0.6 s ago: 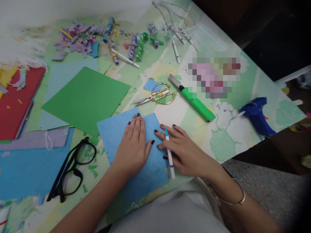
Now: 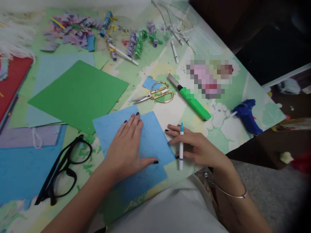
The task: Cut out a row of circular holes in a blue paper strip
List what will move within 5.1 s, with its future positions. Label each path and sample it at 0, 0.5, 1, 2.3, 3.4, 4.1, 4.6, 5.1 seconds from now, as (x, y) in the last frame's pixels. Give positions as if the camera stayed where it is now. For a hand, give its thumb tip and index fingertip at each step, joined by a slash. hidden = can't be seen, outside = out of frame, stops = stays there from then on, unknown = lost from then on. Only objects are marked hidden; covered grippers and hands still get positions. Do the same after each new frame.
white marker with blue tip and purple band: (181, 147) (205, 106) (170, 105) (168, 108) (165, 111) stops
right hand: (180, 151)/(169, 146) (183, 98)/(165, 103) (150, 103)/(154, 107) (148, 108)/(152, 110) (147, 110)/(157, 115) stops

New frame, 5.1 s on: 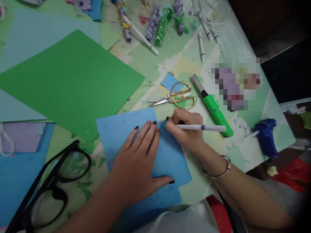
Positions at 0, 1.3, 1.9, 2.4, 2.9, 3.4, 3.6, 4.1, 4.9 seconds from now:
white marker with blue tip and purple band: (193, 127) (195, 124) (194, 126) (193, 125) (193, 125) (193, 126) (194, 126) (200, 125) (195, 136)
right hand: (169, 120)/(182, 129) (171, 118)/(184, 126) (170, 120)/(183, 128) (169, 119)/(181, 128) (170, 120)/(182, 129) (170, 118)/(182, 127) (170, 120)/(183, 129) (171, 119)/(182, 126) (172, 126)/(184, 138)

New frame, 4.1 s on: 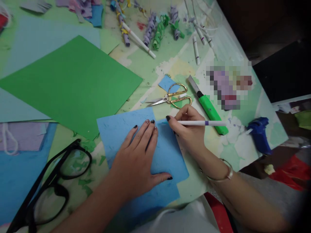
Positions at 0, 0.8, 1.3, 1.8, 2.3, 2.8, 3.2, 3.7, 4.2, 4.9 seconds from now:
white marker with blue tip and purple band: (195, 123) (191, 133) (192, 134) (191, 134) (191, 134) (190, 134) (193, 133) (190, 134) (191, 132) (199, 131)
right hand: (168, 118)/(178, 124) (169, 125)/(181, 135) (171, 126)/(183, 136) (168, 124)/(181, 135) (169, 126)/(182, 136) (168, 125)/(181, 136) (171, 125)/(183, 135) (167, 125)/(180, 136) (168, 124)/(181, 134) (173, 120)/(183, 131)

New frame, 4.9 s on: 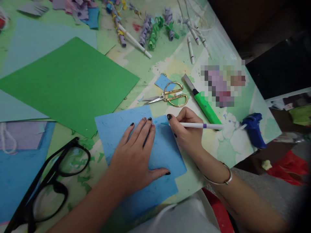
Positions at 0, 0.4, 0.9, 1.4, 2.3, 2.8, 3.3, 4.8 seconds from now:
white marker with blue tip and purple band: (194, 126) (192, 139) (191, 138) (190, 138) (191, 139) (191, 138) (189, 139) (192, 138)
left hand: (167, 168)/(155, 127) (166, 167)/(157, 133) stops
right hand: (169, 117)/(180, 126) (168, 131)/(176, 136) (168, 129)/(181, 140) (167, 129)/(180, 140) (169, 129)/(181, 139) (169, 130)/(182, 140) (167, 129)/(180, 140) (170, 128)/(183, 139)

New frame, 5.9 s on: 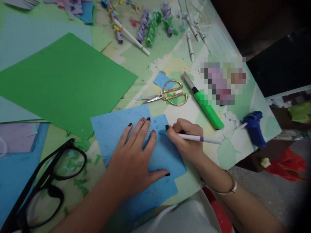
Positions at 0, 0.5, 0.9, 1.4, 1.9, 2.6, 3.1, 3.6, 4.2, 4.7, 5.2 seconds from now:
right hand: (168, 128)/(182, 138) (167, 129)/(180, 140) (166, 129)/(179, 140) (166, 128)/(179, 139) (169, 129)/(183, 140) (166, 129)/(180, 139) (167, 127)/(180, 138) (170, 130)/(183, 140) (168, 130)/(182, 140) (169, 130)/(182, 139) (167, 121)/(179, 131)

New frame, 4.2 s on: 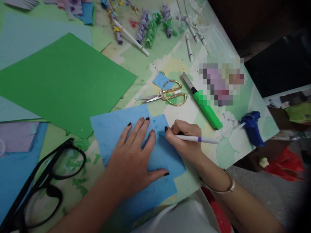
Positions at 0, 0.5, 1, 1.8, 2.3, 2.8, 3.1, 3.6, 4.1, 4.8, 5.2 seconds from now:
white marker with blue tip and purple band: (190, 138) (190, 137) (189, 131) (185, 131) (186, 131) (187, 132) (185, 132) (186, 132) (187, 131) (182, 122) (181, 123)
right hand: (167, 129)/(180, 140) (168, 129)/(181, 139) (167, 121)/(178, 131) (163, 122)/(175, 133) (165, 121)/(177, 132) (166, 123)/(179, 133) (164, 123)/(177, 134) (165, 123)/(177, 133) (167, 121)/(178, 132) (162, 116)/(173, 124) (162, 115)/(173, 124)

